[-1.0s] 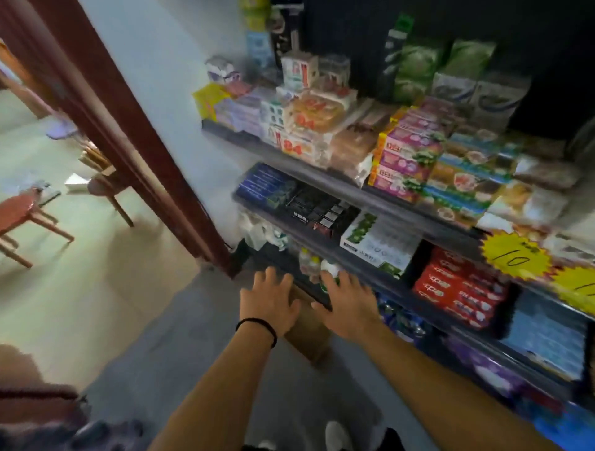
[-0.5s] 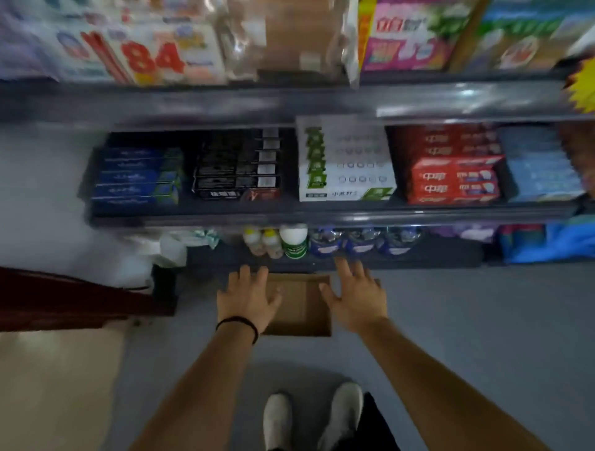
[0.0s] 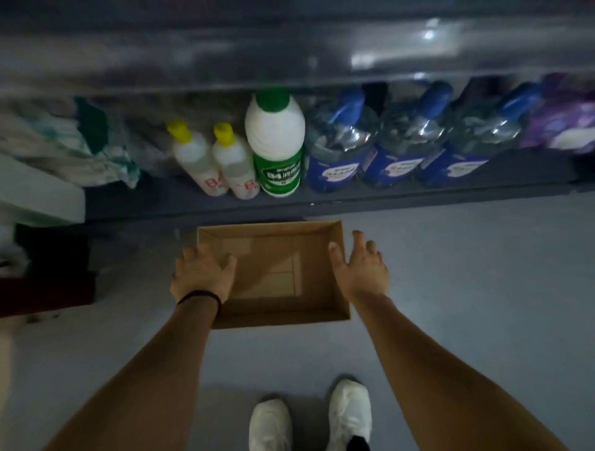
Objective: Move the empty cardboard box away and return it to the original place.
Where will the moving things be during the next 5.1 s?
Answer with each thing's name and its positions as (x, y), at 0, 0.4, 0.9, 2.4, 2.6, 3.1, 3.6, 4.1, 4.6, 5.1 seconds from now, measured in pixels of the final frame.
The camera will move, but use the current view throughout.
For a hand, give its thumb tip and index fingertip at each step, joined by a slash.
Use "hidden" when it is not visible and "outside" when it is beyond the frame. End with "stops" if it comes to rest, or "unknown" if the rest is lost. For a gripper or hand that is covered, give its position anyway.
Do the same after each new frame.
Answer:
empty brown cardboard box: (275, 273) (276, 275) (294, 280) hidden hidden hidden hidden hidden hidden outside
left hand: (230, 253)/(201, 241) (206, 257)/(200, 257) (215, 255)/(211, 260) unknown
right hand: (333, 244)/(356, 233) (336, 247)/(342, 247) (379, 253)/(374, 253) unknown

